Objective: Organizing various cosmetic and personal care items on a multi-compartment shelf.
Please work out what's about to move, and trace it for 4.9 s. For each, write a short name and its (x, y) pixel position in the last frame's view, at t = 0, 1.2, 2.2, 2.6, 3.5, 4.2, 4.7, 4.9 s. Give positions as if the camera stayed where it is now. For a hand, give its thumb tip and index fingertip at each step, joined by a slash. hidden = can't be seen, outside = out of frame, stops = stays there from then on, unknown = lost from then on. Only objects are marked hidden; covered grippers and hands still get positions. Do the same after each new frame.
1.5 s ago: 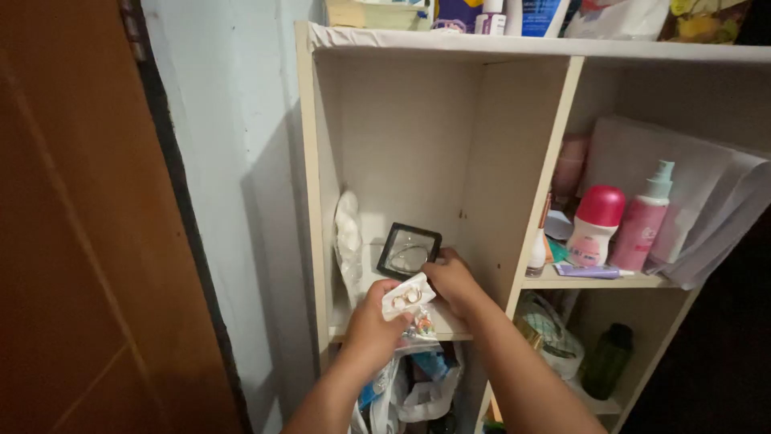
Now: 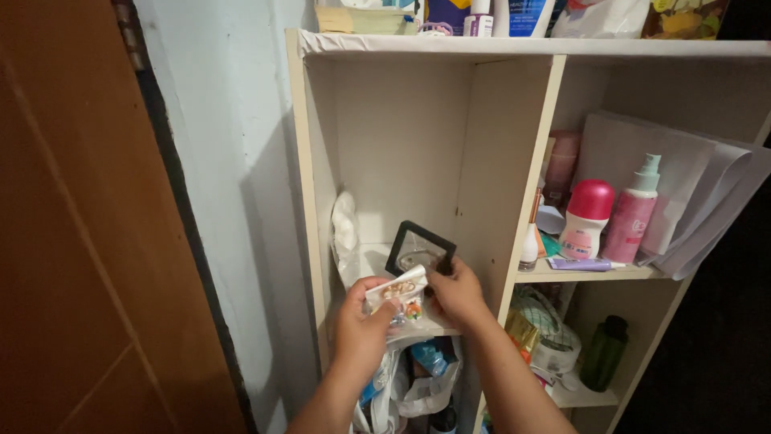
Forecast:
black-framed jewelry display case: (420, 253) (429, 252) (417, 246) (402, 236) (378, 227) stops
white card of gold earrings: (396, 291) (380, 286) (395, 266) (388, 262) (381, 251) (386, 252) (387, 251) (389, 258)
clear packet of colorful jewelry: (408, 312) (397, 310) (411, 296) stops
left hand: (396, 300)/(392, 286) (382, 300)/(370, 282) (395, 287)/(382, 265) (396, 288)/(388, 266) (394, 283)/(389, 268) (394, 286)/(388, 268) (395, 285)/(389, 265) (396, 282)/(384, 262)
right hand: (429, 272)/(432, 268) (437, 268)/(437, 266) (426, 265)/(432, 255) (409, 252)/(412, 244) (400, 232)/(404, 230) (397, 230)/(402, 229) (415, 235)/(412, 223) (419, 227)/(411, 223)

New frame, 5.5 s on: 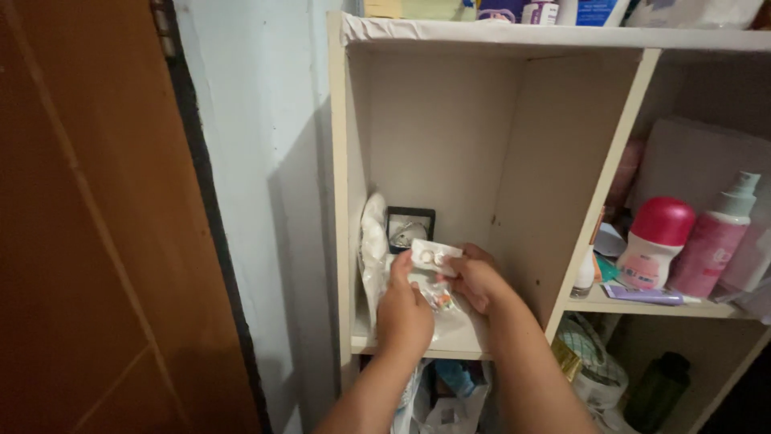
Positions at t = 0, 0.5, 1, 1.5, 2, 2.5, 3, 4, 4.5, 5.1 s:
white card of gold earrings: (435, 258) (408, 248) (408, 247) (407, 260) (401, 268) stops
clear packet of colorful jewelry: (440, 299) (440, 300) (443, 301) (445, 301) (443, 298) (439, 255) (408, 253) stops
left hand: (413, 285)/(408, 251) (420, 295)/(423, 265) (420, 295)/(425, 266) (422, 295)/(426, 266) (419, 295)/(423, 267) (433, 285)/(413, 266) (438, 291)/(432, 287) (439, 296)/(433, 282) (433, 296)/(430, 282) (438, 300)/(426, 287)
right hand: (445, 258)/(443, 251) (424, 249)/(423, 242) (423, 245)/(434, 237) (427, 257)/(436, 241) (446, 244)/(446, 244) (455, 260)/(460, 257) (422, 250)/(433, 245) (430, 247)/(438, 237) (442, 256)/(443, 252) (665, 205)/(694, 180)

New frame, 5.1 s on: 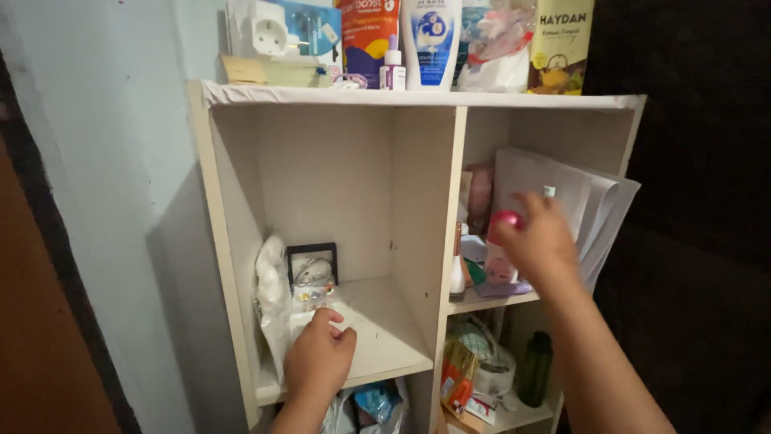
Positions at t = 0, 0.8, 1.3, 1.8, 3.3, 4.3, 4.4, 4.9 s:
pink-capped roll-on deodorant: (502, 247) (409, 274) (364, 295) (349, 288) (356, 272) (382, 260) (385, 258) (376, 259)
left hand: (349, 332)/(337, 322) (333, 323)/(331, 318) (331, 320)/(328, 316) (337, 323)/(332, 314) (336, 326)/(335, 313) stops
right hand: (507, 216)/(522, 194) (383, 278)/(410, 225) (358, 323)/(380, 269) (343, 315)/(342, 303) (348, 290)/(357, 287) (364, 282)/(369, 273) (366, 281)/(370, 275) (440, 283)/(447, 275)

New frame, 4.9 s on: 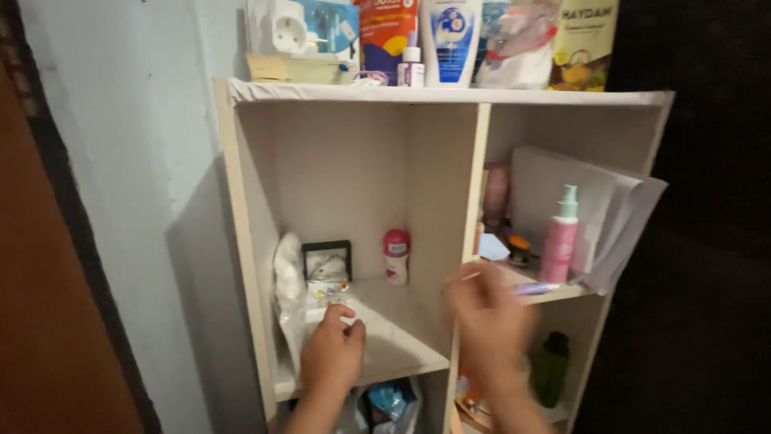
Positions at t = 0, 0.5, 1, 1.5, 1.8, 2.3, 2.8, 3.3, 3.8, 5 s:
pink spray bottle: (560, 240) (549, 223) (433, 235) (370, 260) (370, 254) (370, 251) (364, 254) (364, 254) (366, 249) (352, 276)
left hand: (358, 324)/(348, 315) (358, 325)/(347, 318) (353, 328)/(346, 321) (349, 329)/(343, 320) (352, 329)/(344, 319) (354, 329)/(345, 319) (354, 328)/(344, 320) (353, 332)/(345, 323) (352, 329)/(345, 319) (356, 328)/(327, 295)
right hand: (458, 281)/(465, 273) (539, 230)/(572, 194) (420, 234)/(459, 182) (368, 266)/(373, 252) (382, 249)/(377, 260) (367, 279)/(368, 274) (483, 284)/(480, 275) (511, 289)/(509, 260) (355, 261)/(375, 236) (339, 288)/(363, 274)

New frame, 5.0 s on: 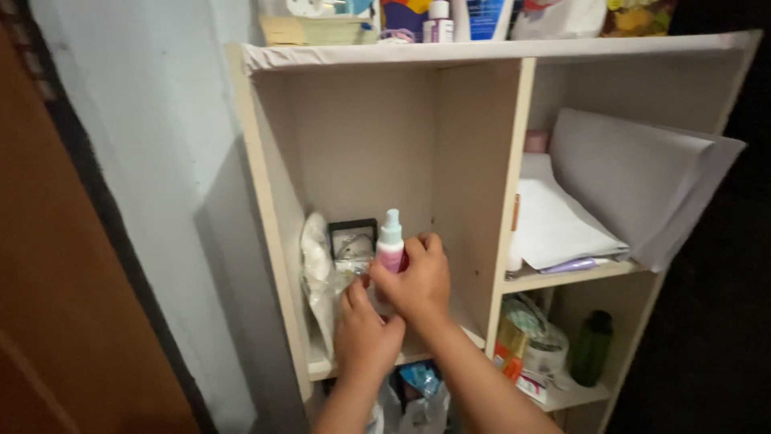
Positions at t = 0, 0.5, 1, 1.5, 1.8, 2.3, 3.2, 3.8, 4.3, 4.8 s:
pink spray bottle: (389, 254) (394, 285) (386, 287) (386, 288) (388, 287) (393, 293) stops
folded white papers: (632, 193) (632, 193) (616, 201) (652, 186) (626, 187) (606, 188) (722, 214) (669, 363) (483, 329) (397, 276)
left hand: (394, 308)/(362, 274) (411, 314)/(379, 304) (411, 307)/(374, 302) (408, 313)/(373, 299) (411, 311)/(372, 290) (446, 330)/(419, 296) (655, 265)/(621, 254) (623, 359)/(608, 328) (365, 337)/(335, 309) (374, 357)/(349, 319)
right hand: (376, 267)/(399, 253) (477, 314)/(480, 288) (552, 264)/(544, 249) (755, 196)/(766, 189) (639, 206)/(687, 195) (643, 208)/(657, 202) outside outside (544, 388)/(561, 307) (426, 266)/(427, 206)

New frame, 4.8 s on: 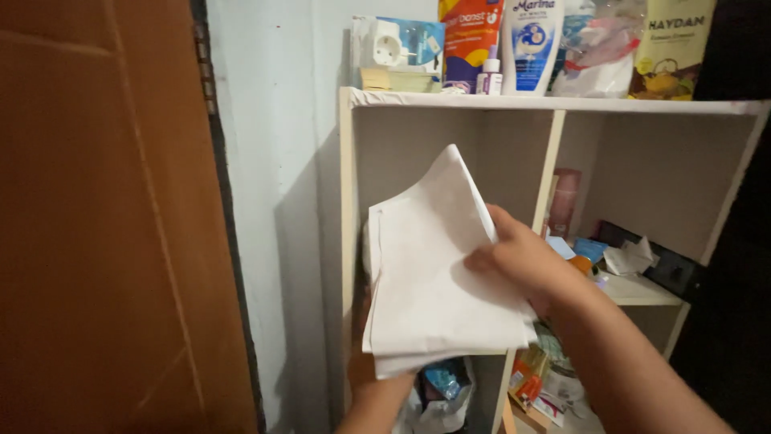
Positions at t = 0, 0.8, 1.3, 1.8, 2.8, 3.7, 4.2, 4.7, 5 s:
folded white papers: (440, 271) (396, 240) (377, 264) (375, 264) (370, 263) (359, 266) stops
plastic bag of cotton pads: hidden hidden hidden (387, 251) (392, 265) (382, 262) (373, 261) stops
left hand: (414, 336)/(396, 304) (422, 345)/(393, 298) (421, 342)/(382, 298) (422, 385)/(404, 354) (379, 361)/(363, 342) (431, 297)/(387, 273) (408, 287)/(377, 265) (417, 298)/(377, 267) (409, 302)/(374, 272)
right hand: (467, 257)/(471, 215) (414, 216)/(408, 213) (375, 186)/(371, 203) (369, 270)/(379, 247) (375, 317)/(402, 269) (446, 304)/(483, 264) (443, 308)/(479, 267) (443, 307)/(484, 268) (449, 302)/(475, 267)

